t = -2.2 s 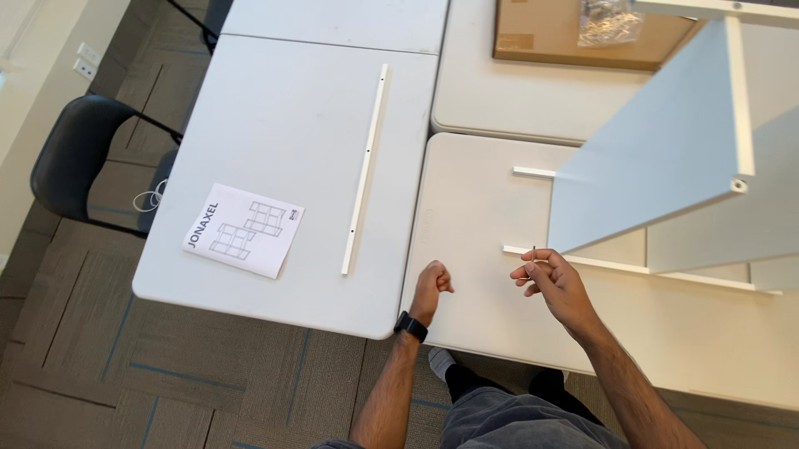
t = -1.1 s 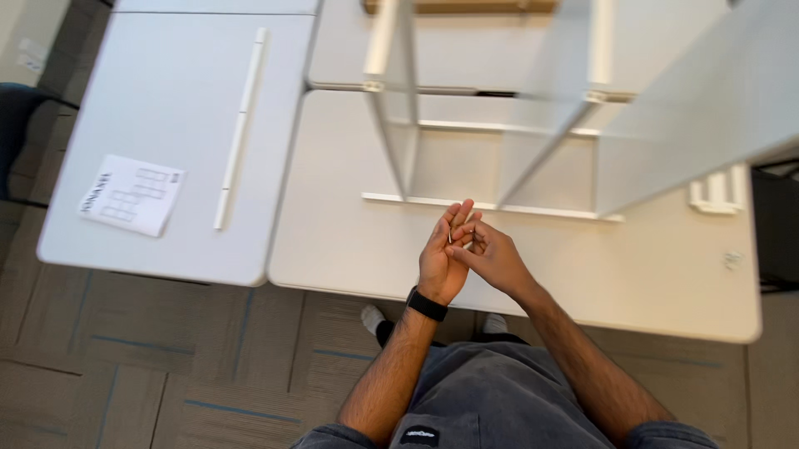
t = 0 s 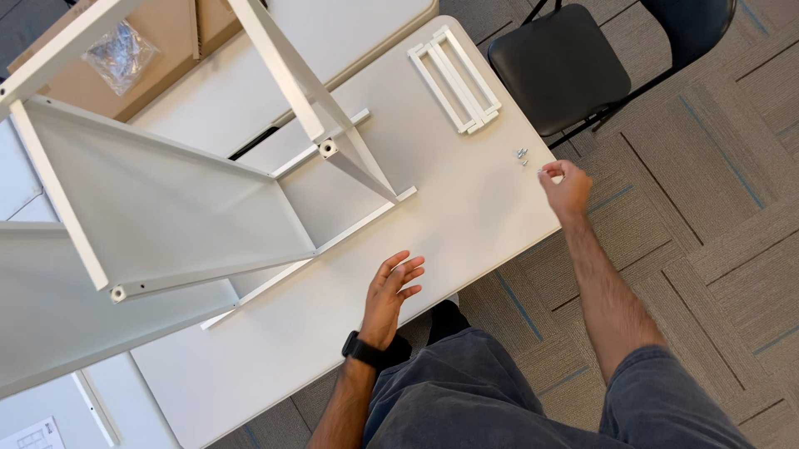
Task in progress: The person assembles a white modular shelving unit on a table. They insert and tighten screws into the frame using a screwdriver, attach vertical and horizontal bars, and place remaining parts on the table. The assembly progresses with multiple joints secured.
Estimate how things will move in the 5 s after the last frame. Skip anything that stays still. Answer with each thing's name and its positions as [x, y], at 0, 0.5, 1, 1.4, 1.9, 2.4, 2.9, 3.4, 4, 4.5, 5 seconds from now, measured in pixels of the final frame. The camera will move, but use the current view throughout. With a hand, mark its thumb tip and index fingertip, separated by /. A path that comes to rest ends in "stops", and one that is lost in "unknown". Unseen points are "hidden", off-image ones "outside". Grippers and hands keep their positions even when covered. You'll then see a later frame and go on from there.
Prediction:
small metal Allen key: hidden hidden hidden hidden hidden hidden hidden [534, 166] [382, 274] [337, 309] [165, 395]
small silver screw: [468, 213] [530, 158] [529, 160] [528, 159] [529, 158] hidden hidden hidden hidden hidden hidden
left hand: [401, 269]/[408, 253] [402, 266]/[411, 255] [402, 262]/[410, 252] [403, 270]/[411, 260] [406, 274]/[412, 263] [411, 279]/[417, 267] [407, 280]/[413, 269] [406, 279]/[412, 266] [386, 295]/[376, 275] [325, 330]/[326, 318] [183, 374]/[172, 364]
right hand: [539, 176]/[541, 171] [534, 160]/[533, 155] [535, 162]/[533, 158] [532, 163]/[531, 158] [537, 162]/[539, 152] [528, 164]/[528, 157] [529, 162]/[529, 158] [515, 160]/[521, 158] [371, 260]/[372, 265] [333, 315]/[337, 309] [160, 422]/[147, 413]

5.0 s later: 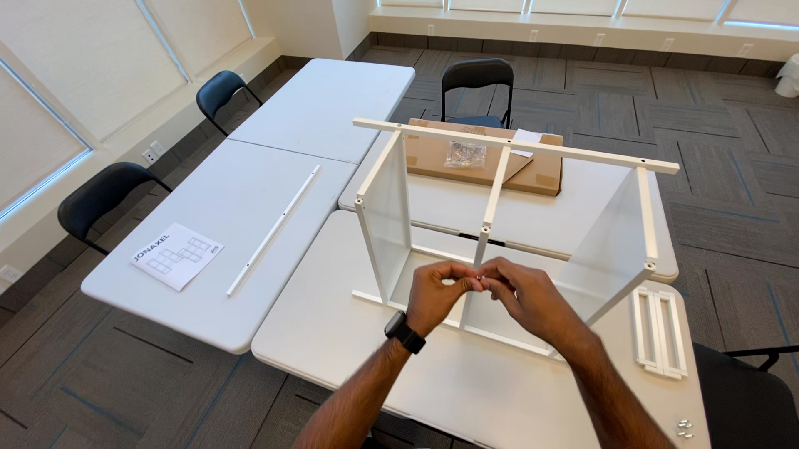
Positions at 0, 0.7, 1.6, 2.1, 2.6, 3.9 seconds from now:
small metal Allen key: [479, 278] [408, 124] [408, 126] [406, 127] [408, 125] [416, 121]
left hand: [486, 280]/[479, 272] [412, 143]/[399, 116] [413, 148]/[405, 125] [407, 148]/[404, 127] [406, 148]/[405, 126] [409, 149]/[411, 126]
right hand: [484, 282]/[480, 274] [422, 129]/[428, 127] [408, 122]/[412, 121] [407, 124]/[409, 124] [411, 125]/[411, 127] [418, 114]/[425, 125]

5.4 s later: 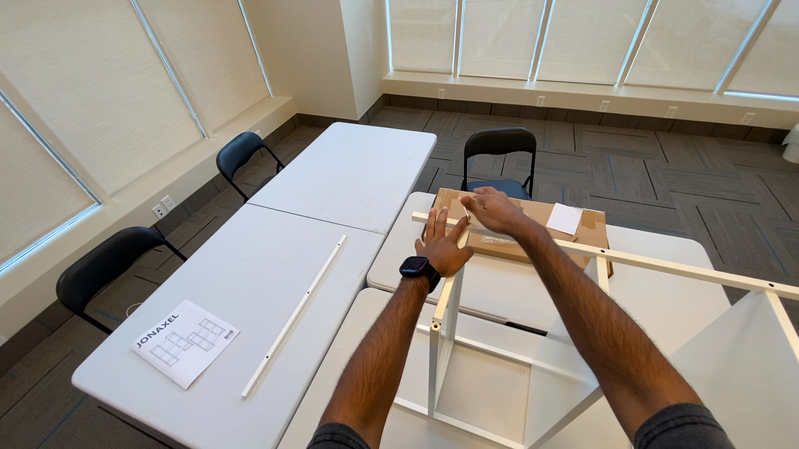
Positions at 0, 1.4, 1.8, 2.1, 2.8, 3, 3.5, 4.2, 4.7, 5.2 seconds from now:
right hand: [457, 195]/[464, 207] [466, 192]/[479, 210] [456, 197]/[457, 225] [473, 195]/[484, 219] [458, 202]/[452, 219] [468, 200]/[473, 232] [455, 192]/[455, 207] [475, 195]/[484, 219] [444, 202]/[443, 222] [465, 191]/[473, 210]

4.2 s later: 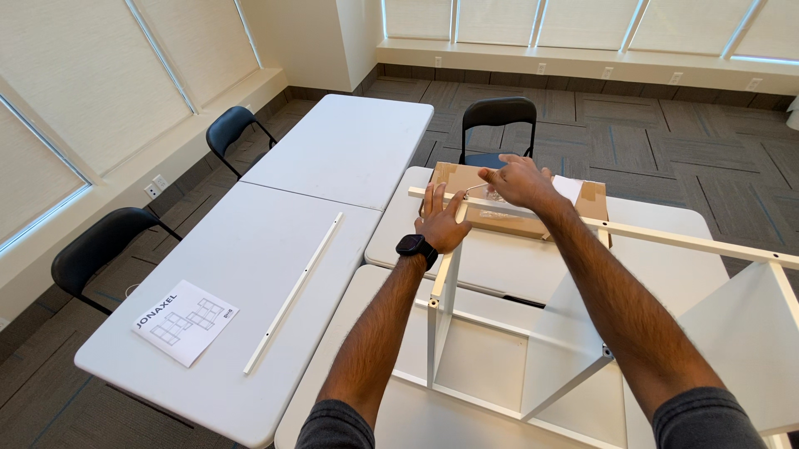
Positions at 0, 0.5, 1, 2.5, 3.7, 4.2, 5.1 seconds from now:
white metal bar with holes: [604, 226] [604, 226] [604, 226] [604, 226] [604, 226] [604, 226] [531, 179]
small metal Allen key: [474, 187] [455, 189] [469, 185] [472, 190] hidden hidden [403, 214]
left hand: [468, 222]/[464, 194] [468, 221]/[462, 195] [468, 222]/[463, 194] [467, 222]/[464, 193] [466, 221]/[465, 193] [469, 219]/[464, 193] [394, 247]/[373, 249]
right hand: [475, 168]/[485, 192] [444, 175]/[443, 196] [465, 164]/[473, 184] [473, 189]/[468, 189] [481, 186]/[487, 189] [484, 186]/[489, 189] [396, 216]/[400, 211]

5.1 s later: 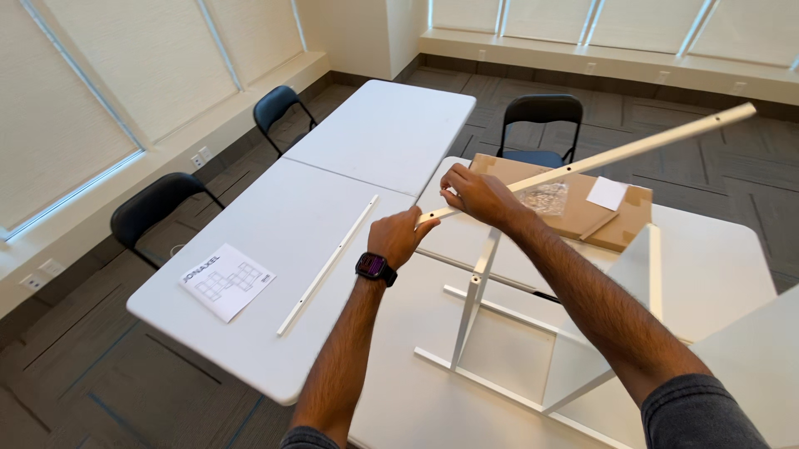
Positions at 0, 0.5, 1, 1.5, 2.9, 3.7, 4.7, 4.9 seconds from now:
white metal bar with holes: [584, 165] [406, 189] [347, 267] [341, 258] [343, 250] [344, 253] [333, 273] [333, 273]
small metal Allen key: [449, 191] [391, 239] [380, 293] [368, 299] [369, 291] [373, 291] [372, 304] [380, 317]
small silver screw: hidden [378, 243] [372, 302] [359, 305] [362, 296] [366, 297] [366, 289] [373, 301]
left hand: [438, 221]/[416, 223] [357, 294]/[350, 316] [320, 341]/[317, 359] [311, 320]/[309, 334] [313, 312]/[304, 314] [309, 313]/[299, 310] [360, 292]/[362, 288] [367, 300]/[370, 301]
right hand: [443, 193]/[447, 188] [385, 242]/[390, 237] [376, 296]/[380, 295] [364, 300]/[368, 302] [366, 292]/[367, 298] [370, 293]/[371, 298] [373, 292]/[370, 298] [381, 304]/[378, 312]

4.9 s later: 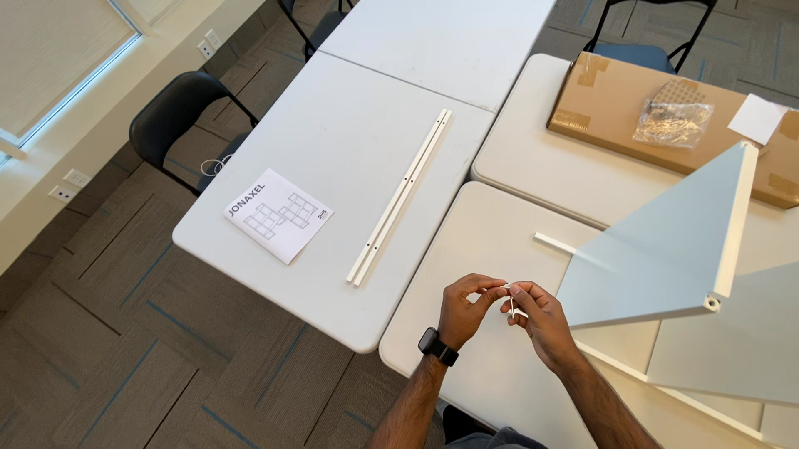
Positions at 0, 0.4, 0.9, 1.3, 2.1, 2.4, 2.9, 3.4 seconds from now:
small metal Allen key: [512, 303] [547, 358] outside outside outside outside outside outside
small silver screw: [506, 286] [536, 340] [676, 442] outside outside outside outside outside
left hand: [504, 287]/[505, 287] [531, 334]/[533, 332] [666, 433]/[664, 430] outside outside outside outside outside
right hand: [514, 287]/[507, 295] [549, 343]/[535, 345] outside/[722, 448] outside outside outside outside outside

